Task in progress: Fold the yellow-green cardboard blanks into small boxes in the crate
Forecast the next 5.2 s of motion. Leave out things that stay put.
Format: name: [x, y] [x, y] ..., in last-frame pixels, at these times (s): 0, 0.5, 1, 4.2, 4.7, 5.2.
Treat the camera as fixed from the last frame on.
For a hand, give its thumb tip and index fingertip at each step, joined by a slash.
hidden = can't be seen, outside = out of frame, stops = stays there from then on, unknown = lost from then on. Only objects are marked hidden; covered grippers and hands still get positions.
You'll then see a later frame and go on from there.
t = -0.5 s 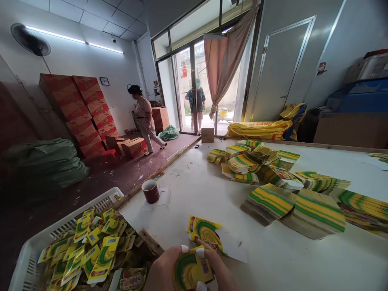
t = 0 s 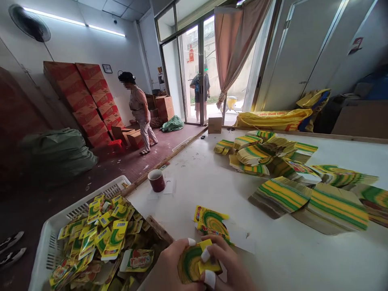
yellow-green cardboard box: [198, 262] [202, 254] hidden hidden hidden hidden
yellow-green cardboard box: [213, 223] [213, 223] [214, 221] [212, 260] [213, 262] [219, 266]
left hand: [198, 281]/[195, 249] [206, 276]/[196, 240] [155, 233]/[143, 220] [208, 265]/[208, 246] [213, 277]/[205, 248] [217, 289]/[212, 249]
right hand: [202, 268]/[201, 260] [208, 261]/[209, 231] [231, 237]/[225, 224] unknown

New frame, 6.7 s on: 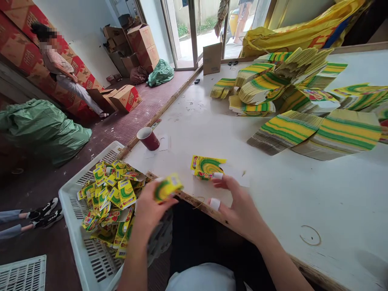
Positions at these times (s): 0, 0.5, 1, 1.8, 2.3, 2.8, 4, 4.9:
yellow-green cardboard box: [209, 167] [211, 167] [181, 202] [210, 195] [204, 202] [225, 211] [209, 205] [221, 198]
left hand: [175, 198]/[164, 184] [191, 199]/[179, 178] [154, 201]/[187, 185] [198, 193]/[204, 185] [171, 191]/[182, 170] [225, 229]/[218, 191] [218, 219]/[209, 194] [209, 198]/[195, 181]
right hand: [211, 195]/[213, 177] [228, 185]/[222, 169] [194, 222]/[194, 212] [223, 204]/[214, 194] [234, 203]/[218, 203] [230, 204]/[227, 180] [220, 214]/[208, 213] [235, 205]/[224, 195]

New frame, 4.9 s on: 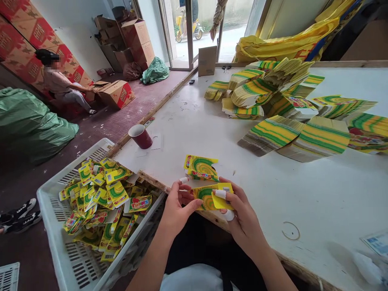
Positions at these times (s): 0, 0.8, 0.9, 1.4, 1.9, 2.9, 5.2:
yellow-green cardboard box: [212, 197] [203, 195] [203, 195] [201, 196] [201, 193] [116, 188] [116, 188]
yellow-green cardboard box: [202, 167] [202, 167] [202, 167] [202, 167] [202, 167] [201, 167] [202, 216]
left hand: [200, 197]/[188, 181] [195, 189]/[189, 178] [194, 188]/[188, 178] [190, 187]/[184, 178] [188, 184]/[182, 175] [150, 182]/[140, 177] unknown
right hand: [225, 204]/[215, 195] [223, 207]/[212, 202] [223, 207]/[211, 198] [228, 206]/[209, 201] [218, 201]/[209, 194] [219, 181]/[210, 170] [210, 215]/[204, 220]

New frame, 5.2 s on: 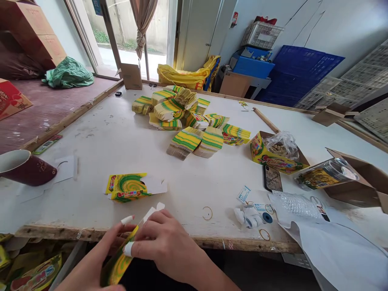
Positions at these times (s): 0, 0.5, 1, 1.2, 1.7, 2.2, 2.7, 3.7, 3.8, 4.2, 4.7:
yellow-green cardboard box: [123, 255] [133, 243] [139, 225] [138, 224] [144, 232] [143, 237] [145, 236] [148, 243] [151, 240] [150, 237] [151, 240]
right hand: [132, 248]/[127, 257] [144, 237]/[136, 206] [154, 208]/[153, 233] [153, 211]/[153, 233] [156, 220]/[150, 212] [149, 229]/[150, 211] [156, 212]/[151, 215] [161, 233]/[140, 221] [162, 219]/[146, 212] [157, 229]/[148, 208] [153, 224]/[145, 215]

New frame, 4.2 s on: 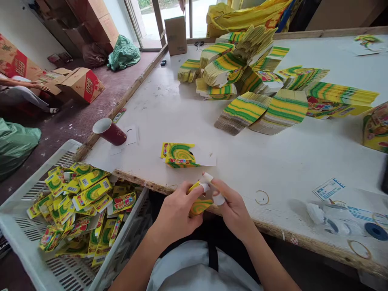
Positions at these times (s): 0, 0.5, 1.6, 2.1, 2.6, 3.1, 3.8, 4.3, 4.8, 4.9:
yellow-green cardboard box: [201, 199] [203, 201] [193, 196] [189, 195] [188, 195] [113, 180] hidden hidden hidden hidden
yellow-green cardboard box: [180, 153] [180, 153] [180, 153] [180, 153] [180, 153] [179, 155] [140, 196] [171, 191] [183, 193] [186, 196]
left hand: [194, 211]/[204, 191] [194, 212]/[199, 184] [196, 209]/[192, 186] [186, 207]/[184, 186] [190, 207]/[185, 187] [124, 188]/[100, 179] [118, 200]/[155, 184] [150, 195]/[167, 180] [195, 209]/[184, 179] [196, 211]/[185, 181]
right hand: [211, 195]/[198, 174] [206, 190]/[195, 180] [196, 206]/[189, 179] [199, 200]/[190, 189] [194, 203]/[187, 185] [193, 167]/[189, 155] [163, 213]/[161, 189] [197, 193]/[190, 194] [201, 188]/[205, 172] [202, 183]/[202, 186]

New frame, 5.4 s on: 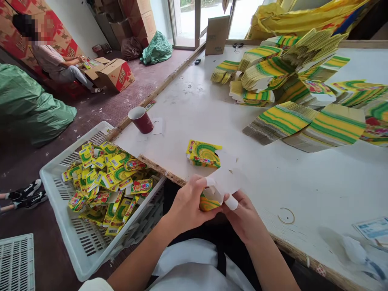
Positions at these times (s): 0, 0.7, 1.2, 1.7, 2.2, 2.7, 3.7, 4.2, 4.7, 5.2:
yellow-green cardboard box: [213, 195] [211, 188] [205, 192] [120, 155] [93, 164] stops
yellow-green cardboard box: [204, 153] [204, 153] [204, 153] [204, 153] [205, 156] [184, 182] [201, 183] [201, 187] [208, 189] [205, 192]
left hand: [218, 205]/[211, 183] [204, 200]/[204, 177] [203, 205]/[202, 179] [141, 165]/[111, 158] [186, 182]/[176, 160] unknown
right hand: [222, 192]/[210, 184] [218, 192]/[213, 170] [217, 202]/[208, 197] [217, 169]/[220, 149] [214, 175]/[219, 160] [191, 203]/[194, 185] [208, 190]/[208, 185] [228, 188]/[216, 193] [222, 190]/[225, 168] [208, 198]/[202, 176]

